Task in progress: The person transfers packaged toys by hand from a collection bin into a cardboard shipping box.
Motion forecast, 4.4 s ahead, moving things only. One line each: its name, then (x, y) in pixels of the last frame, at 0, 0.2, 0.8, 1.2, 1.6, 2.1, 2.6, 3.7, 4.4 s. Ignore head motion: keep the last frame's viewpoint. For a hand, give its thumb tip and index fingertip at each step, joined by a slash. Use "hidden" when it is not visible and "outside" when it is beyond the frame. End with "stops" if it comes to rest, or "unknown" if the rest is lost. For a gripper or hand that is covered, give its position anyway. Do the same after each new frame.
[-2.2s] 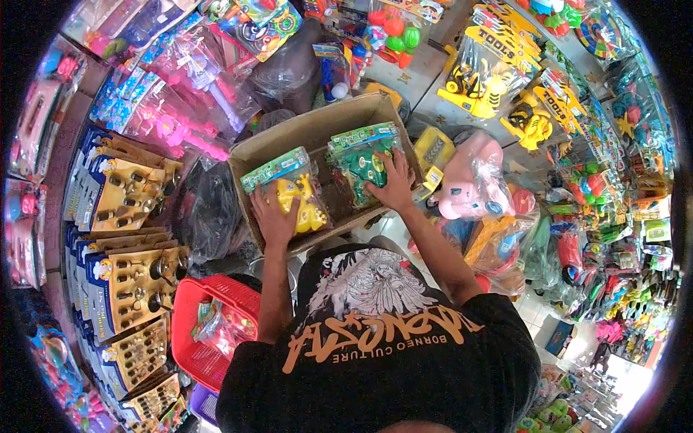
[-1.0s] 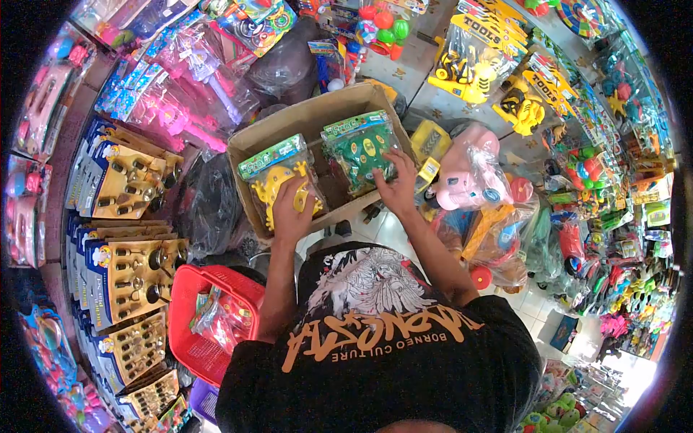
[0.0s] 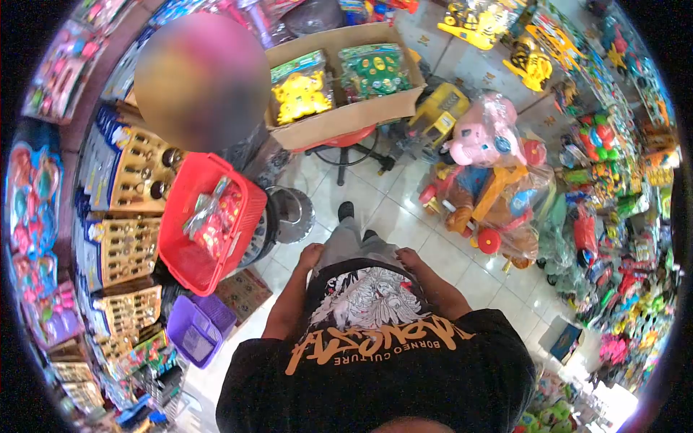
red toy frog in plastic bag: (217, 218) (217, 218) (217, 218) (219, 234) (226, 219) (213, 217) (199, 222) (175, 238) (192, 201)
red toy frog in plastic bag: hidden hidden (221, 217) hidden hidden hidden hidden (217, 210) (242, 196)
left hand: (324, 247)/(323, 247) (315, 260)/(312, 263) (261, 277)/(267, 272) (184, 241)/(189, 233) (218, 229)/(193, 233) (192, 231)/(184, 234) (175, 249)/(179, 240) (168, 264)/(165, 259) (175, 241)/(176, 233)
right hand: (395, 252)/(394, 251) (388, 252)/(388, 252) (274, 230)/(278, 237) (205, 231)/(208, 207) (209, 237)/(210, 206) (196, 220)/(206, 187) (185, 221)/(187, 198) (216, 219)/(220, 202) (247, 193)/(253, 174)

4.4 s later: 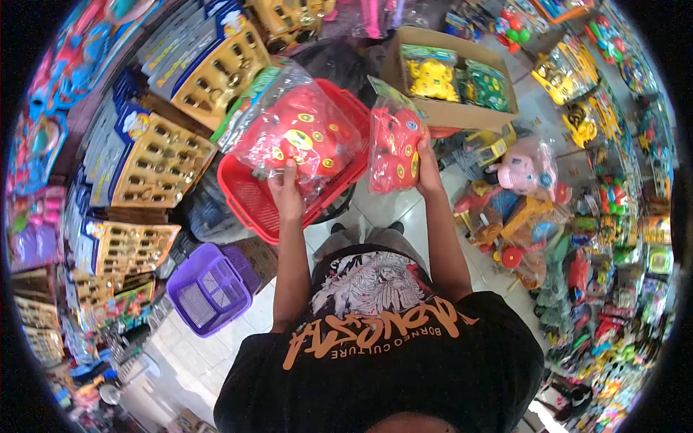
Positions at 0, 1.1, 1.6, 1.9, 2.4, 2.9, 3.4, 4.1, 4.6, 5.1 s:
red toy frog in plastic bag: (295, 130) (447, 144) (450, 127) (464, 95) (449, 81) (431, 19) (418, 30) (414, 66) (424, 68) (411, 65)
red toy frog in plastic bag: (395, 141) (490, 173) (493, 152) (503, 119) (491, 94) (504, 40) (488, 44) (460, 65) (454, 66) (460, 68)
left hand: (288, 161)/(284, 154) (466, 165)/(460, 159) (477, 139)/(472, 131) (480, 96)/(476, 90) (461, 72)/(446, 61) (438, 16)/(433, 17) (423, 26)/(420, 28) (404, 57)/(405, 50) (435, 56)/(433, 56) (402, 48)/(404, 44)
right hand: (421, 138)/(412, 126) (507, 187)/(509, 170) (512, 163)/(509, 151) (516, 128)/(520, 119) (513, 91)/(507, 89) (521, 49)/(517, 44) (503, 51)/(499, 44) (482, 69)/(476, 62) (469, 66)/(465, 61) (478, 68)/(475, 66)

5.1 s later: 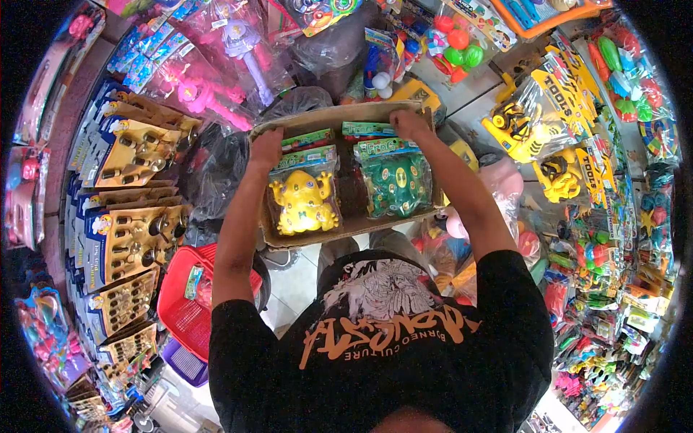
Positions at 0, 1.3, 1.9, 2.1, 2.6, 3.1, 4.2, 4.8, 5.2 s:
red toy frog in plastic bag: (369, 131) (385, 128) stops
red toy frog in plastic bag: (201, 288) (201, 288) (201, 288) (201, 288) (211, 294) (221, 286) (298, 311) (373, 300) (381, 267)
left hand: (277, 140)/(281, 130) (330, 287)/(330, 283) (310, 329)/(308, 317) (267, 351)/(275, 339) (197, 291)/(196, 285) (210, 290)/(203, 285) (285, 332)/(268, 293) (360, 305)/(356, 275) (361, 270)/(356, 246)
right hand: (395, 127)/(392, 123) (359, 294)/(360, 293) (329, 323)/(330, 318) (308, 312)/(307, 312) (206, 292)/(210, 278) (214, 296)/(220, 278) (315, 328)/(336, 306) (386, 306)/(413, 277) (399, 278)/(424, 243)

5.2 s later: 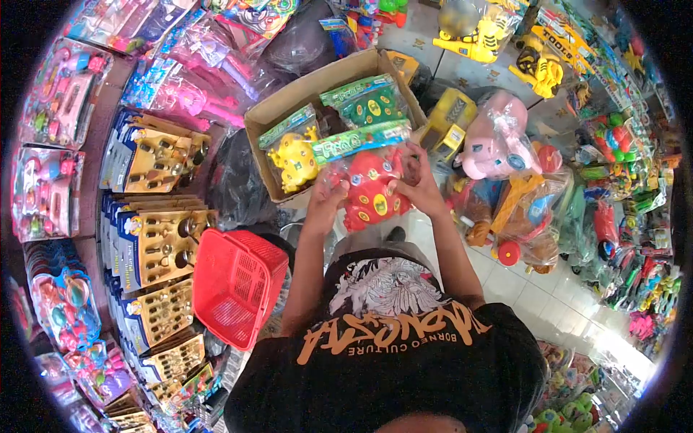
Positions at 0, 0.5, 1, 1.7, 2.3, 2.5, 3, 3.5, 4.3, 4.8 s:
red toy frog in plastic bag: (369, 178) (323, 123) (318, 121) (329, 117) (319, 108) stops
brown cardboard box: (334, 124) (334, 124) (334, 124) (334, 124) (334, 124) (335, 129) (338, 139) (331, 130) (325, 123) (329, 124)
left hand: (348, 182)/(340, 165) (313, 129)/(292, 122) (313, 131)/(293, 120) (311, 133)/(294, 127) (262, 166)/(245, 168) (258, 179)/(262, 184) (263, 182)/(274, 186) (264, 212)/(260, 201) (315, 138)/(295, 120) (319, 136)/(302, 118)
right hand: (390, 183)/(407, 147) (352, 121)/(359, 100) (337, 125)/(346, 101) (345, 122)/(360, 95) (416, 97)/(409, 103) (416, 97)/(401, 109) (431, 135)/(429, 134) (436, 112)/(424, 120) (335, 117)/(332, 98) (331, 119)/(328, 99)

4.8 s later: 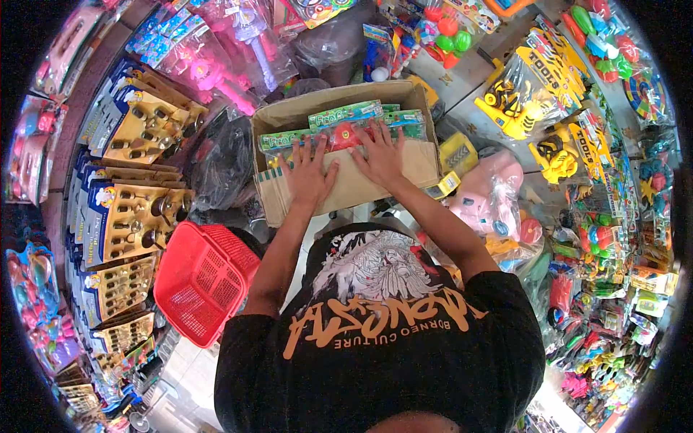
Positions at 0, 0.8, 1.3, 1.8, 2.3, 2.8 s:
left hand: (335, 163)/(323, 137) (350, 157)/(341, 131) (347, 160)/(339, 134) (349, 164)/(342, 136) (329, 166)/(312, 130) (324, 156)/(308, 128)
right hand: (353, 150)/(357, 127) (403, 76)/(415, 84) (403, 77)/(402, 72) (417, 84)/(407, 72) (420, 124)/(412, 103) (340, 146)/(342, 129)

